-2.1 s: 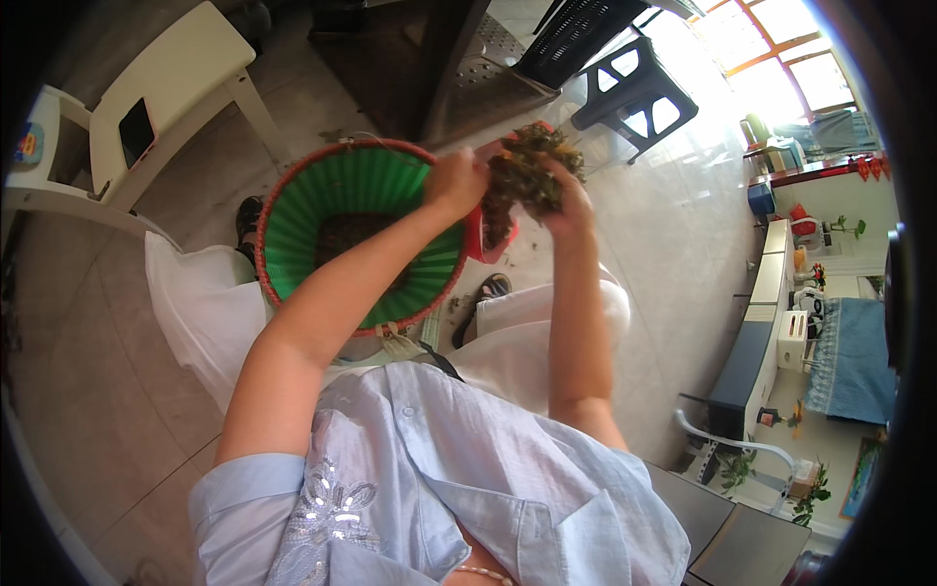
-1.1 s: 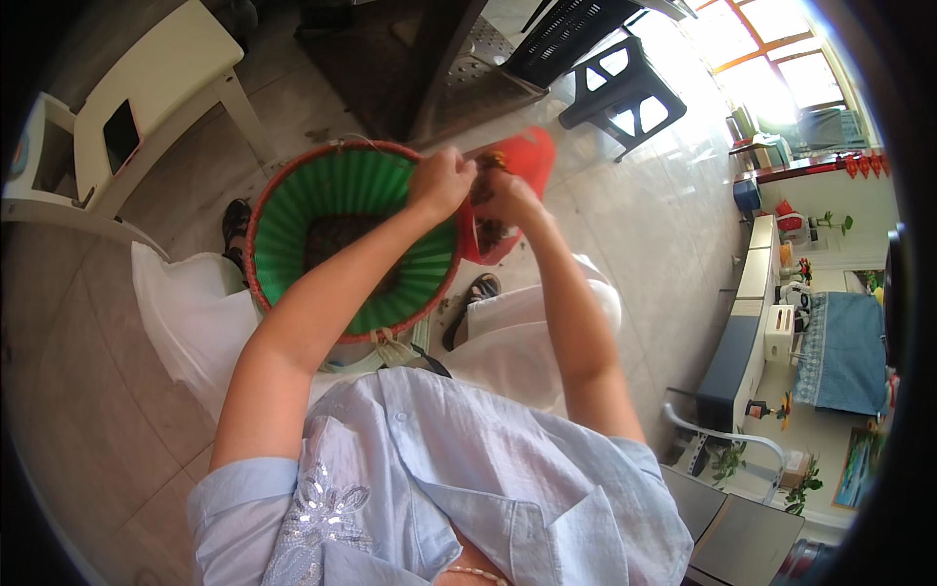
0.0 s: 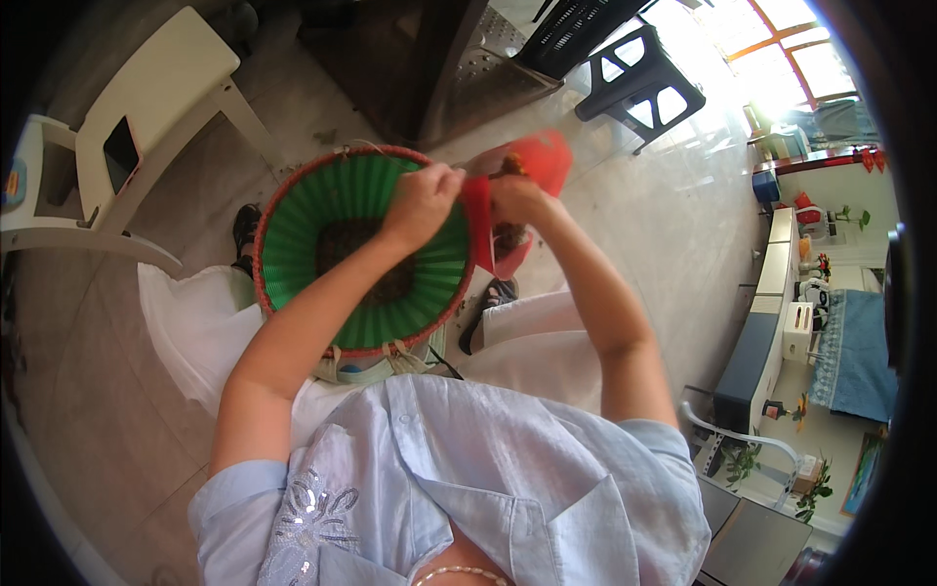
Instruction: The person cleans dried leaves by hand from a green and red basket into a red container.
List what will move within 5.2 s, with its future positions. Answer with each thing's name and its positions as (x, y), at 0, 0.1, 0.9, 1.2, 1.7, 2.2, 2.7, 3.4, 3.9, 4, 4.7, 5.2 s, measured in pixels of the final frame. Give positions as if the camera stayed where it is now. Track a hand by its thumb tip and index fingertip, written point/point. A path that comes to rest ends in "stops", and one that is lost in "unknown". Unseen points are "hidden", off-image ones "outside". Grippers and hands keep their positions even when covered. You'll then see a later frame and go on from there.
red bag: (515, 198) (509, 199) (511, 197) (511, 197) (511, 197) (511, 197) (511, 197) (511, 197) (500, 227) (497, 223) (522, 206) (522, 197)
handful of dried leaves: hidden hidden hidden hidden (382, 280) (373, 272) (374, 244) (388, 228) (533, 186) (540, 185) (515, 189) (505, 181)
left hand: (454, 173)/(447, 183) (412, 179)/(407, 194) (352, 253)/(355, 238) (356, 256)/(355, 233) (376, 269)/(367, 260) (353, 244)/(374, 254) (333, 203)/(366, 224) (354, 212)/(357, 213) (479, 198)/(468, 178) (493, 196)/(474, 173) (477, 165)/(468, 172) (481, 165)/(473, 173)
right hand: (493, 216)/(493, 204) (508, 201)/(508, 194) (366, 256)/(358, 246) (366, 258)/(359, 248) (375, 269)/(384, 256) (359, 248)/(363, 256) (363, 241)/(372, 218) (384, 214)/(384, 189) (536, 168)/(544, 145) (552, 166)/(561, 147) (515, 177)/(551, 155) (493, 213)/(495, 198)

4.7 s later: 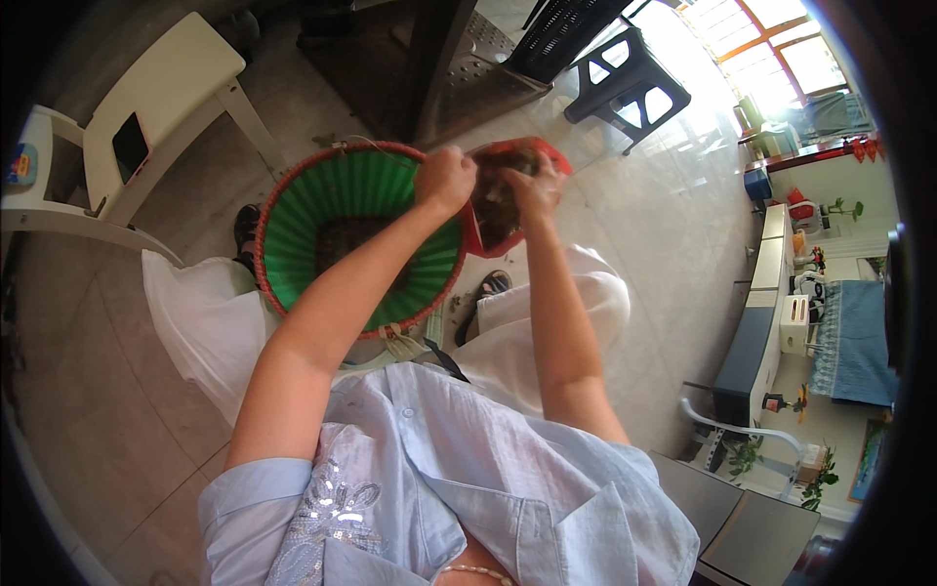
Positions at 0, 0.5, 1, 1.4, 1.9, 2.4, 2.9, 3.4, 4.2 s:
red bag: (511, 195) (511, 185) (517, 189) (505, 191) (494, 182) stops
left hand: (467, 158)/(459, 165) (471, 157)/(464, 166) (469, 165)/(462, 177) (475, 169)/(463, 172) (358, 210)/(358, 212) (350, 265)/(356, 239) (346, 272)/(344, 256) (354, 275)/(350, 256) (347, 272)/(331, 247)
right hand: (504, 169)/(538, 149) (485, 207)/(487, 192) (458, 207)/(460, 205) (487, 206)/(482, 195) (391, 226)/(388, 222) (366, 258)/(359, 245) (377, 262)/(375, 254) (373, 280)/(373, 268) (386, 258)/(391, 238)

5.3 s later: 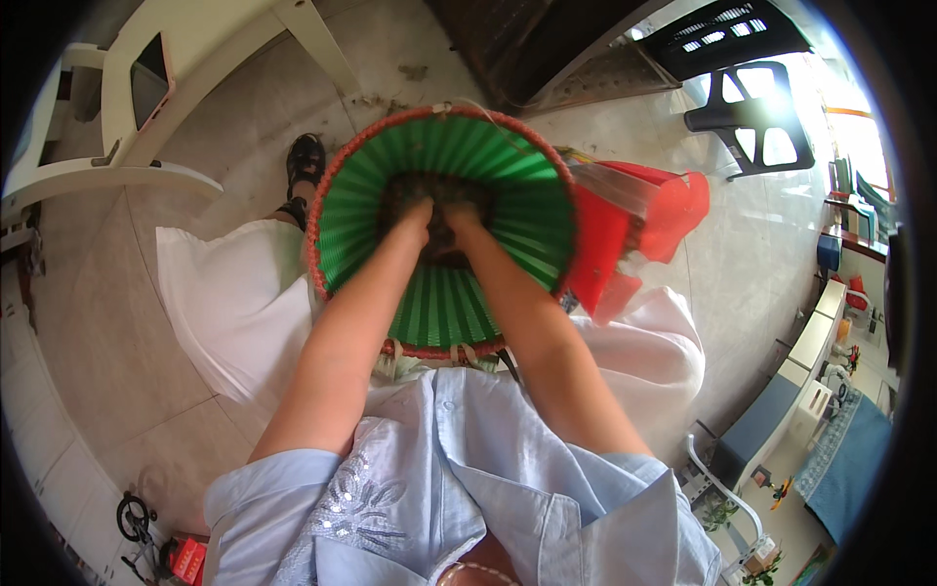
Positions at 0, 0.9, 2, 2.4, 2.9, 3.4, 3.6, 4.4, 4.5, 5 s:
red bag: (630, 227) (630, 227) (638, 234) (632, 193) (645, 168) (630, 182) (629, 184) (630, 130) (627, 126) (602, 109)
handful of dried leaves: (439, 209) (678, 190) hidden hidden hidden hidden hidden hidden hidden hidden
left hand: (424, 194)/(429, 199) (684, 205)/(666, 188) (627, 205)/(640, 175) (590, 152)/(581, 146) (603, 163)/(580, 157) (591, 116)/(574, 130) (597, 114)/(577, 123) (638, 54)/(614, 38) (606, 66)/(586, 46) (536, 32)/(523, 25)
right hand: (431, 199)/(434, 203) (667, 203)/(662, 193) (668, 211)/(685, 206) (670, 204)/(664, 202) (696, 155)/(691, 155) (656, 187)/(675, 188) (676, 186)/(675, 186) (665, 151)/(652, 150) (660, 147)/(648, 144) (638, 133)/(623, 138)

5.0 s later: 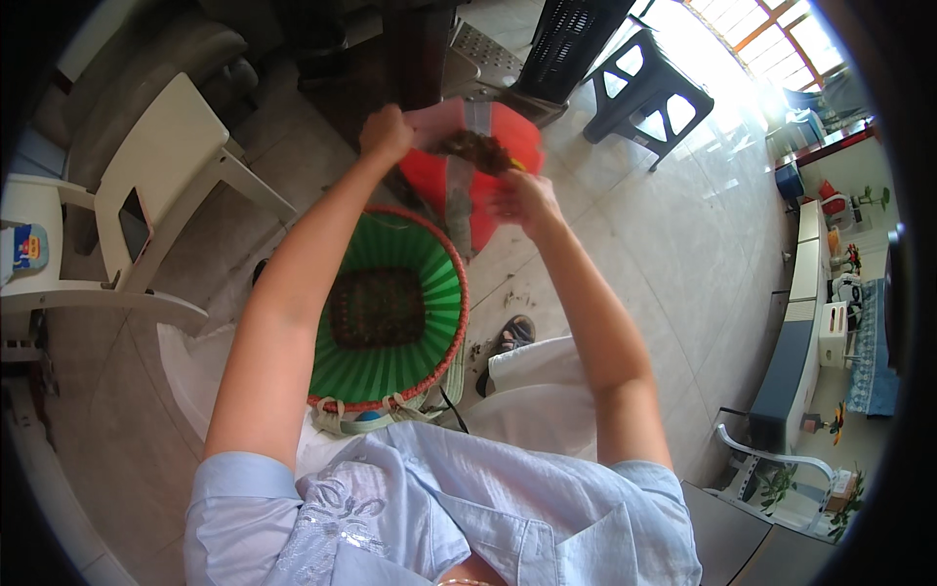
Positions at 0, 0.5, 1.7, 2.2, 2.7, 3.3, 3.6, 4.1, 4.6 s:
green woven basket with red rim: (376, 306) (376, 306) (376, 306) (368, 310) (352, 296) (353, 301) (365, 313) (401, 290) (367, 307)
red bag: (471, 167) (468, 166) (452, 165) (460, 161) stops
left hand: (410, 126)/(402, 123) (455, 190)/(467, 186) (440, 187)/(440, 172) (293, 287)/(283, 276) (264, 307)/(263, 302) (256, 308)/(256, 305) (270, 325)/(266, 305) (297, 291)/(301, 255) (297, 294)/(294, 256)
right hand: (509, 174)/(502, 184) (512, 160)/(536, 136) (475, 112)/(486, 99) (460, 291)/(468, 289) (458, 284)/(458, 286) (456, 286)/(453, 285) (460, 308)/(457, 304) (458, 309)/(460, 310) (457, 294)/(469, 288)

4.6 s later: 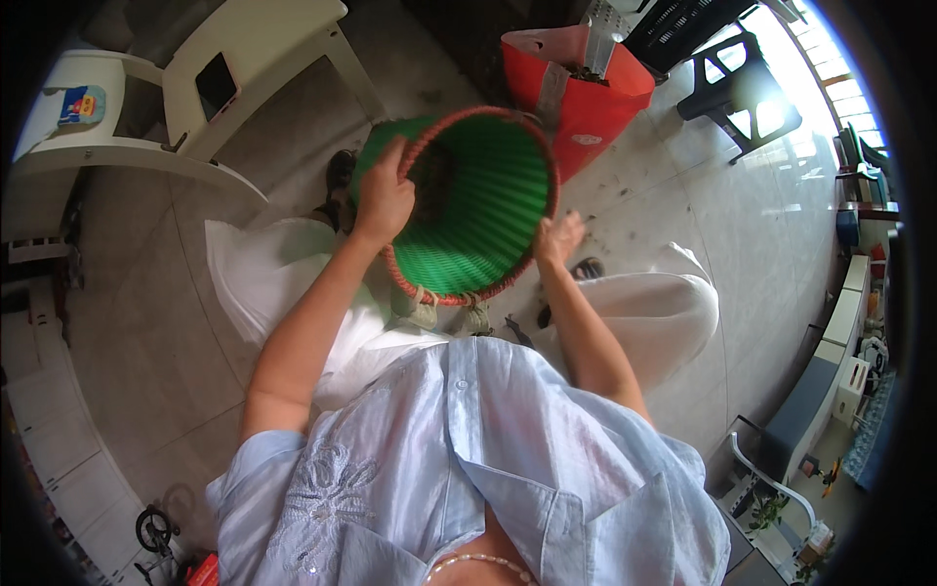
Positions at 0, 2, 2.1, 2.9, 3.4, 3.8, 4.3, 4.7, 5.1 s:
green woven basket with red rim: (463, 205) (464, 183) (464, 183) (458, 196) (465, 202) (471, 204) (471, 203) (458, 203) (461, 192)
handful of dried leaves: hidden (459, 230) (459, 231) (474, 236) (524, 172) (606, 58) hidden hidden hidden
left hand: (396, 174)/(401, 135) (415, 161)/(424, 132) stops
right hand: (542, 218)/(554, 215) (442, 243)/(446, 225) (442, 244)/(445, 226) (475, 227)/(471, 227) (527, 146)/(520, 146) (604, 41)/(606, 45) (596, 66)/(597, 63) (536, 94)/(529, 74) (445, 240)/(438, 232)

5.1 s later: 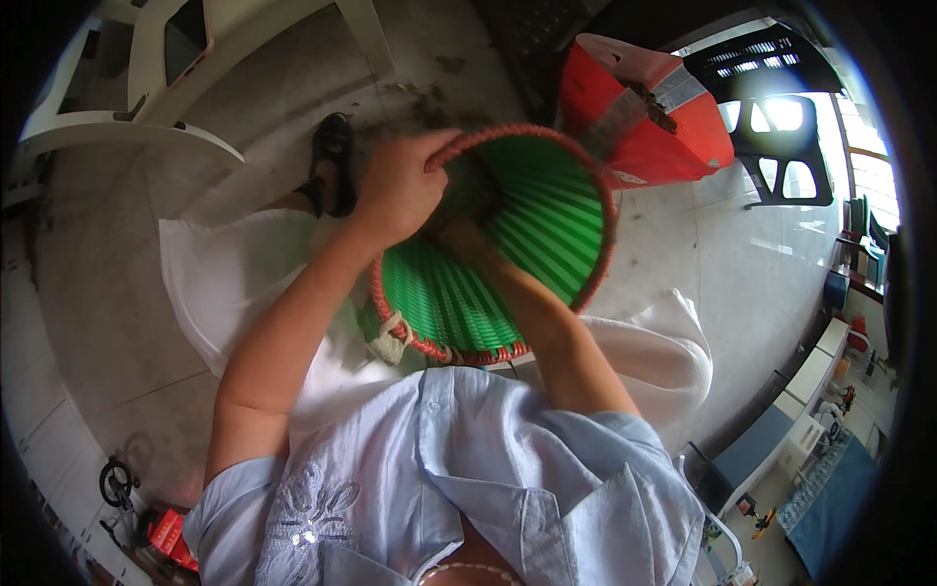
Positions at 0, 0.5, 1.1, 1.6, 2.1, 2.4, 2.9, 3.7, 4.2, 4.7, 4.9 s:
green woven basket with red rim: (490, 243) (492, 243) (496, 240) (500, 241) (496, 240) (493, 240) (497, 248) (496, 256) (501, 255) (465, 229) (439, 210)
left hand: (436, 171)/(457, 129) (435, 174)/(455, 133) (439, 175)/(459, 137) (441, 177)/(462, 136) (431, 178)/(453, 140) (432, 177)/(450, 140) (439, 169)/(456, 132) (411, 244)/(402, 193) (422, 277)/(406, 245) (352, 285)/(352, 278) (315, 305)/(312, 295)
right hand: (439, 234)/(433, 223) (461, 243)/(461, 235) (435, 237)/(435, 223) (437, 236)/(442, 228) (436, 240)/(435, 227) (431, 241)/(430, 240) (481, 225)/(480, 226) (679, 107)/(674, 89) (646, 152)/(656, 146) (577, 232)/(590, 223) (605, 193)/(610, 190)

